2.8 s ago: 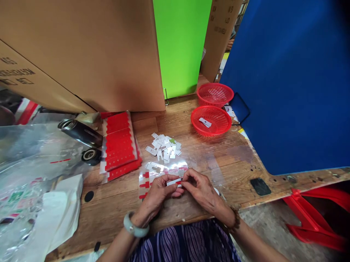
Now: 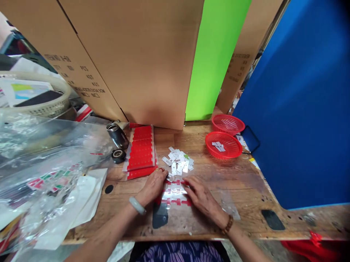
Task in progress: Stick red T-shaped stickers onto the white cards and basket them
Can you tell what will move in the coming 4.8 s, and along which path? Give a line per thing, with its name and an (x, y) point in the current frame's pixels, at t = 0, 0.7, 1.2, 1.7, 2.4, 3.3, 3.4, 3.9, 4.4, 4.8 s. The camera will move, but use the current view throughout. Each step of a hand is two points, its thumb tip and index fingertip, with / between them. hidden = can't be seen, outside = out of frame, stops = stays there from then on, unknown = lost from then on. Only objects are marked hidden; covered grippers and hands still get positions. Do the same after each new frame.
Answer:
white slotted card: hidden hidden (181, 185) (179, 185) (180, 185) (177, 188) (179, 189) (181, 201) (179, 203) (178, 203)
red T-shaped sticker: hidden hidden (193, 183) (193, 183) (192, 183) (200, 186) (202, 185) (186, 201) (182, 203) (182, 203)
left hand: (163, 179)/(169, 179) (170, 165)/(170, 167) (185, 184)/(180, 187) (183, 187)/(182, 185) (182, 188)/(182, 185) (183, 190)/(178, 185) (185, 192)/(180, 186) (188, 208)/(185, 198) (185, 210)/(184, 199) (185, 210)/(184, 200)
right hand: (187, 189)/(182, 183) (191, 195)/(185, 185) (199, 183)/(197, 185) (197, 182)/(196, 184) (196, 183)/(197, 186) (203, 187)/(206, 188) (205, 185)/(208, 187) (191, 199)/(192, 202) (187, 201)/(188, 204) (188, 201)/(188, 205)

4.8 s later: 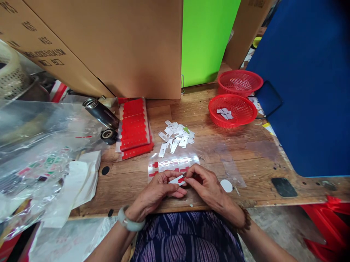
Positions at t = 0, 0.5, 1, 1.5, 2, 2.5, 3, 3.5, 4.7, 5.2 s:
red plastic basket: hidden hidden hidden (244, 77) (244, 77) (244, 77) (244, 77) (244, 77) (242, 76) (238, 73)
white slotted card: (177, 180) (177, 181) (177, 179) (176, 178) (175, 180) (174, 180) (174, 179) (177, 177) (233, 113) (233, 113)
left hand: (184, 188)/(183, 176) (184, 189)/(184, 177) (186, 184)/(184, 176) (184, 181)/(179, 176) (184, 183)/(180, 177) (184, 183)/(179, 176) (184, 183)/(181, 178) (184, 179)/(182, 177) (176, 169)/(176, 162) unknown
right hand: (187, 178)/(187, 181) (187, 179)/(188, 182) (187, 178)/(188, 181) (184, 179)/(186, 182) (188, 176)/(186, 179) (186, 177)/(184, 180) (185, 177)/(184, 180) (189, 177)/(188, 170) (254, 80)/(256, 85) (251, 71)/(255, 71)

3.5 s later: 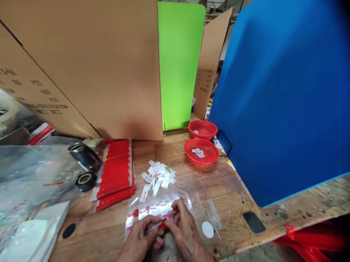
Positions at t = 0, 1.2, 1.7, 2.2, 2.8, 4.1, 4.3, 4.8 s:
red plastic basket: (203, 130) (202, 128) (201, 125) (184, 127) (154, 153) hidden hidden (194, 117)
white slotted card: (157, 225) (202, 153) (202, 153) hidden hidden hidden hidden hidden
bunch of white cards: (196, 132) (195, 131) (197, 131) (183, 134) (160, 173) (162, 179) stops
left hand: (163, 225)/(163, 224) (157, 215)/(158, 206) unknown
right hand: (170, 223)/(169, 214) (211, 130)/(213, 133) (209, 124)/(212, 124) (199, 129)/(196, 129) (174, 155)/(165, 143) unknown

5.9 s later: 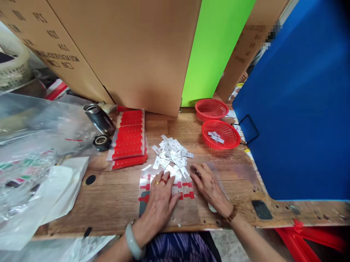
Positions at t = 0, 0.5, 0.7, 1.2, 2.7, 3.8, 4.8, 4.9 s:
white slotted card: (196, 173) (201, 174) (200, 169) (174, 190) (178, 179) (176, 178) (169, 193) (169, 194)
red T-shaped sticker: hidden hidden hidden hidden (187, 185) (188, 189) (174, 194) (174, 194)
left hand: (178, 193)/(177, 176) (183, 212)/(188, 191) (183, 211)/(187, 191) (178, 189)/(177, 186) (182, 179)/(178, 178) (177, 179)/(175, 177) (176, 199)/(173, 189) (176, 199)/(173, 189)
right hand: (195, 175)/(189, 169) (198, 168)/(194, 165) (199, 167)/(197, 166) (180, 184)/(179, 183) (193, 184)/(188, 181) (195, 189)/(195, 194) (179, 193)/(181, 195) (179, 192)/(181, 195)

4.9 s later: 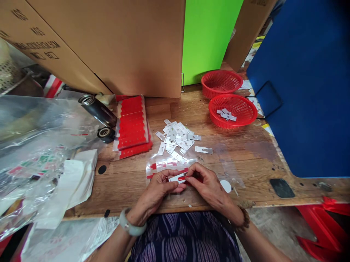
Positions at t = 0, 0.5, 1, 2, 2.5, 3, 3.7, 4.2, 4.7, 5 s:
white slotted card: (177, 178) (177, 178) (177, 178) (177, 177) (176, 177) (178, 178) (177, 178) (178, 179) (238, 106) (232, 116)
left hand: (184, 184)/(181, 174) (185, 183)/(182, 173) (184, 178)/(180, 174) (187, 178)/(181, 173) (183, 178)/(179, 173) (184, 179)/(178, 175) (185, 179)/(180, 174) (187, 179)/(182, 174) (187, 187)/(190, 177) (189, 188)/(195, 179)
right hand: (188, 176)/(189, 179) (188, 176)/(189, 179) (187, 177)/(188, 179) (190, 176)/(186, 179) (191, 173)/(188, 168) (184, 180)/(182, 173) (184, 178)/(186, 175) (186, 178)/(186, 176) (238, 117)/(242, 114) (213, 147)/(210, 147)

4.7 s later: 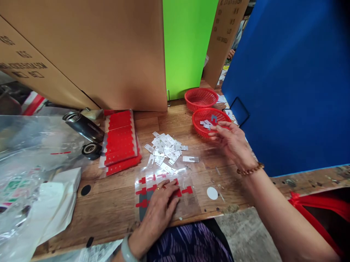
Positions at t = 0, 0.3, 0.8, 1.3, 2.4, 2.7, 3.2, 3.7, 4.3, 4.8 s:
white slotted card: (214, 119) (210, 127) (210, 127) (210, 127) hidden hidden hidden hidden hidden hidden
white slotted card: (191, 159) (191, 159) (183, 174) (172, 182) (173, 182) (173, 182) (172, 193) (172, 192) (171, 191) (168, 189)
red T-shaped sticker: (187, 190) (187, 190) (187, 190) (187, 190) (187, 194) (191, 196) (176, 193) (176, 192) (175, 191) (173, 188)
left hand: (176, 198)/(179, 187) (178, 199)/(184, 189) (174, 187)/(170, 174) (175, 183)/(171, 180) (177, 183)/(173, 181) (177, 184)/(172, 181) (177, 199)/(173, 188) (178, 198)/(175, 188) (178, 195)/(174, 187) (177, 190)/(171, 186)
right hand: (214, 128)/(218, 125) (198, 156)/(196, 156) (191, 173)/(192, 175) (194, 186)/(191, 187) (195, 196)/(195, 202) (198, 196)/(200, 201) (183, 190)/(185, 192) (182, 189)/(183, 193) stops

